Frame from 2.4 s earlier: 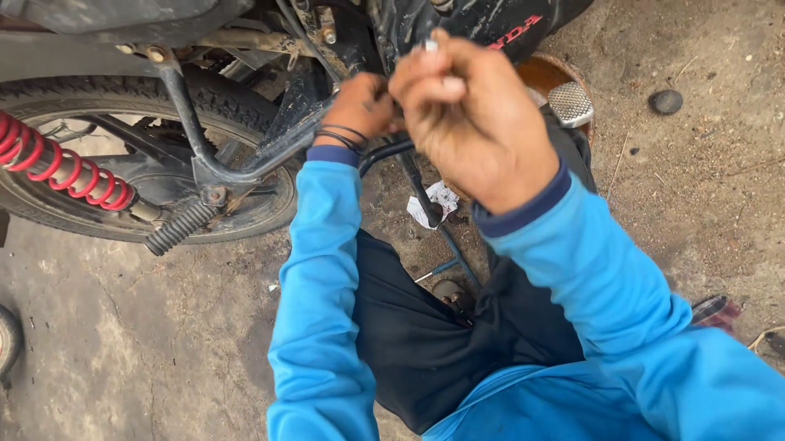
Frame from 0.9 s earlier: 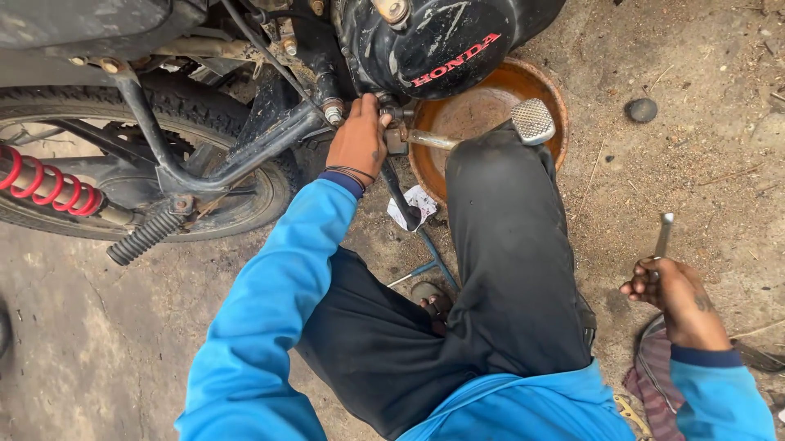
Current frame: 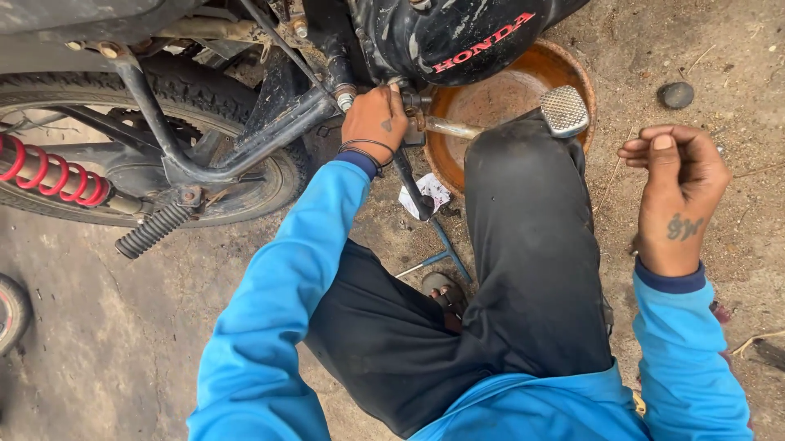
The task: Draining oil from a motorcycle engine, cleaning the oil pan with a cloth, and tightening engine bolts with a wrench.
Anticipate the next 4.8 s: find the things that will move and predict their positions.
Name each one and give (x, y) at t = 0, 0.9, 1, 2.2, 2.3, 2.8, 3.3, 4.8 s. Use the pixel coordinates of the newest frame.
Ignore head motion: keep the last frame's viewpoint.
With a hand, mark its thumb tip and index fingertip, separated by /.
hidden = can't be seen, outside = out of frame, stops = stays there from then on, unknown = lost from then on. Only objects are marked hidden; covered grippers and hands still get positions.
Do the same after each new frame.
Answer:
left hand: (397, 85)/(392, 102) (401, 104)/(401, 81) (398, 107)/(399, 83) (405, 99)/(398, 67) (398, 106)/(401, 70) (393, 100)/(394, 83) (414, 80)/(405, 86) (398, 107)/(394, 80)
right hand: (658, 138)/(644, 141) (436, 95)/(443, 81) (437, 93)/(444, 80) (438, 90)/(442, 78) (437, 95)/(443, 79) (435, 91)/(438, 73) (440, 90)/(442, 79) (433, 101)/(440, 84)

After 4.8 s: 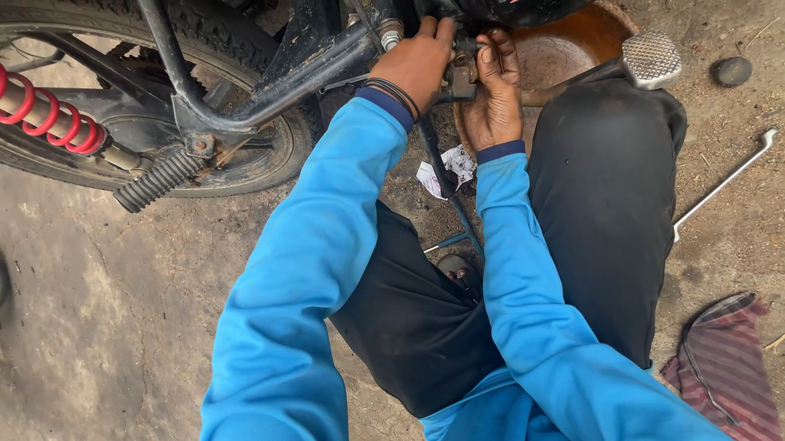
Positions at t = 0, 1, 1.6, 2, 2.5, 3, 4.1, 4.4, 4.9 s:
silver double-ended ring wrench: (724, 184) (724, 184) (724, 184) (724, 184) outside (447, 136) (423, 156) (443, 134) (407, 154)
right hand: (487, 53)/(495, 35) (495, 42)/(500, 35) (777, 189)/(781, 195) (672, 214)/(702, 216) outside/(768, 225) (447, 168)/(443, 168) (415, 162)/(402, 165) (439, 129)/(422, 127) (397, 193)/(388, 198)

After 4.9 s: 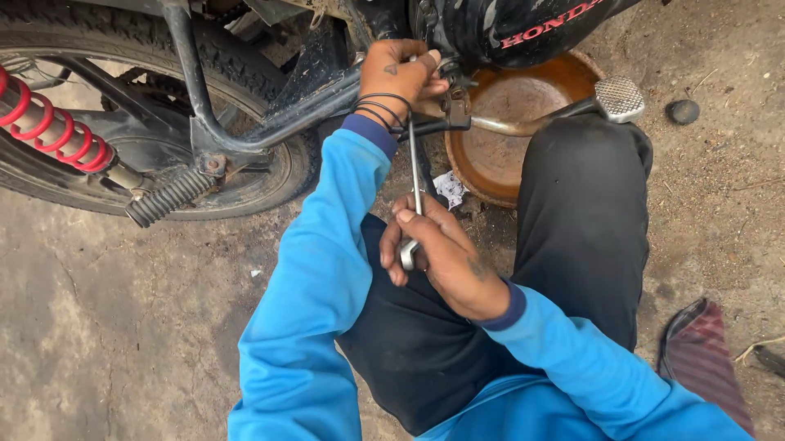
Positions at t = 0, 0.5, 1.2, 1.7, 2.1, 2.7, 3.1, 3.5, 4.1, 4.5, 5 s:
silver double-ended ring wrench: (415, 172) (402, 216) (423, 187) (439, 166) (444, 156) (432, 168) (427, 172) (435, 171) (436, 162) (418, 116) (489, 215)
left hand: (437, 58)/(439, 59) (433, 94)/(429, 82) (448, 116)/(443, 77) (435, 94)/(434, 67) (421, 114)/(418, 113) (430, 119)/(435, 87) (432, 105)/(432, 85) (433, 105)/(441, 85) (427, 98)/(435, 80) (425, 80)/(433, 69) (436, 102)/(438, 77)
right hand: (407, 205)/(397, 210) (404, 199)/(396, 219) (389, 214)/(377, 228) (423, 199)/(411, 217) (434, 173)/(426, 176) (422, 183)/(418, 185) (414, 185)/(413, 193) (423, 183)/(419, 194) (422, 181)/(417, 170) (408, 143)/(404, 143) (485, 276)/(474, 274)

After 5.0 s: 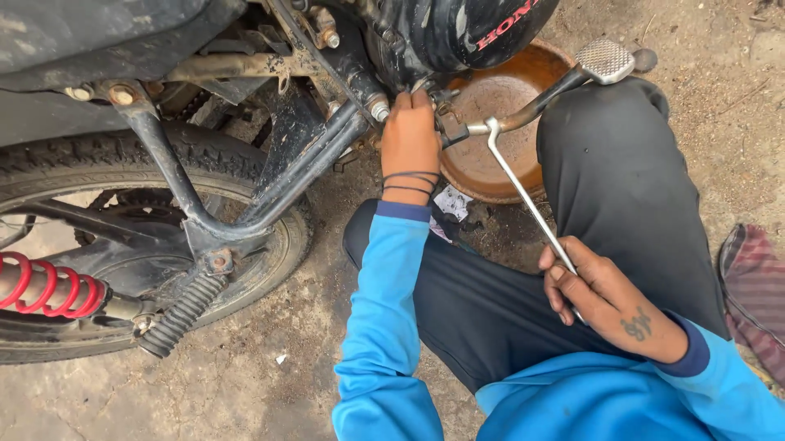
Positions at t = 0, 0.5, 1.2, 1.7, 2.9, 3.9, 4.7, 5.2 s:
silver double-ended ring wrench: (530, 208) (511, 210) (492, 176) (476, 146) (439, 196) (444, 184) (461, 162) (447, 190)
left hand: (429, 121)/(424, 97) (424, 121)/(426, 93) (437, 111)/(422, 86) (421, 104)/(423, 111) (429, 108)/(423, 118) (429, 109)/(423, 103) (416, 100)/(429, 124) (428, 114)/(424, 108)
right hand: (554, 270)/(540, 273) (532, 254)/(518, 260) (444, 224)/(437, 229) (469, 181)/(460, 190) (437, 233)/(428, 226) (455, 235)/(447, 224) (482, 207)/(467, 204) (456, 237)/(444, 221)

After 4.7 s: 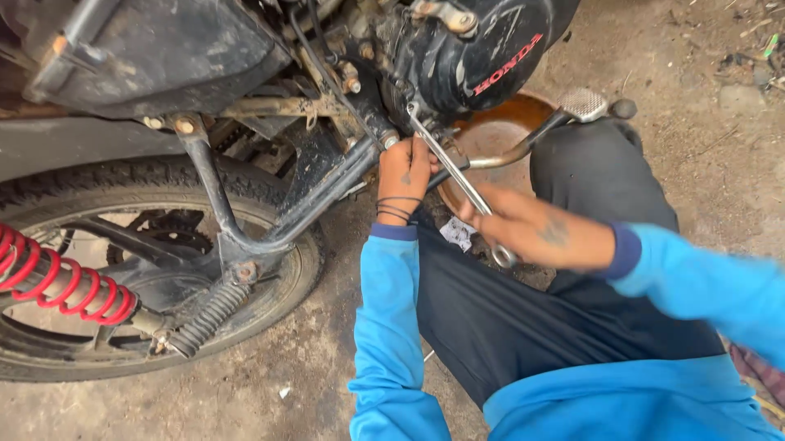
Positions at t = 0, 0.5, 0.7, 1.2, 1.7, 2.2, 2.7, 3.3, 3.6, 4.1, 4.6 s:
silver double-ended ring wrench: (456, 178) (447, 208) (441, 219) (459, 156) (452, 205) (441, 218) (449, 170) (457, 211) (443, 226) (460, 190) (452, 215)
left hand: (420, 132)/(431, 153) (430, 143)/(427, 139) (435, 151)/(426, 151) (428, 134)/(428, 147) (420, 140)/(425, 142) (427, 147)/(425, 133) (418, 127)/(428, 149) (432, 150)/(418, 136) (436, 148)/(426, 136) (434, 133)/(431, 147) (415, 139)/(429, 134)
right hand: (475, 215)/(463, 214) (455, 249)/(445, 236) (442, 255)/(431, 244) (469, 179)/(461, 192) (473, 261)/(465, 253) (443, 258)/(434, 249) (459, 196)/(463, 214) (470, 264)/(468, 259) (442, 263)/(442, 256) (470, 206)/(464, 216) (487, 270)/(475, 266)

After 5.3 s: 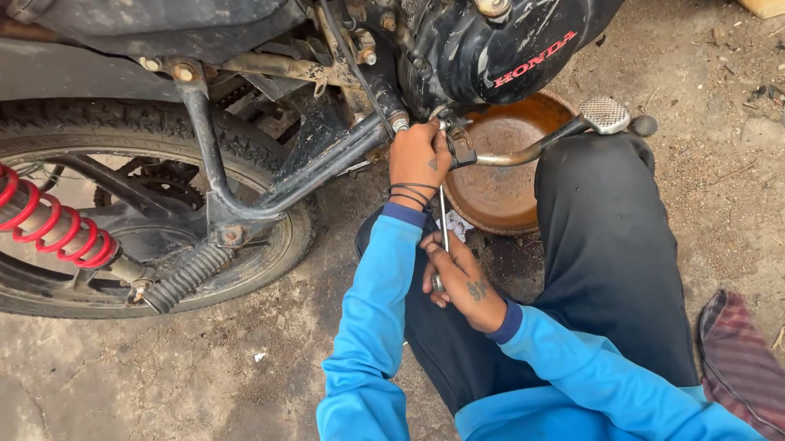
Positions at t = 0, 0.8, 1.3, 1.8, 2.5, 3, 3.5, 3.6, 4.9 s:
silver double-ended ring wrench: (443, 208) (453, 179) (451, 213) (437, 212) (450, 205) (433, 182) (454, 205) (452, 206) (482, 132)
left hand: (441, 132)/(440, 119) (438, 125)/(438, 146) (439, 138)/(430, 128) (438, 137)/(437, 126) (442, 130)/(442, 132) (425, 127)/(435, 126) (443, 137)/(443, 127) (443, 135)/(443, 126) (439, 124)/(441, 124)
right hand: (433, 248)/(425, 249) (458, 217)/(455, 228) (439, 239)/(439, 237) (431, 234)/(422, 247) (441, 210)/(433, 220) (443, 225)/(429, 223) (454, 236)/(451, 216) (453, 236)/(448, 217) (476, 159)/(464, 173)

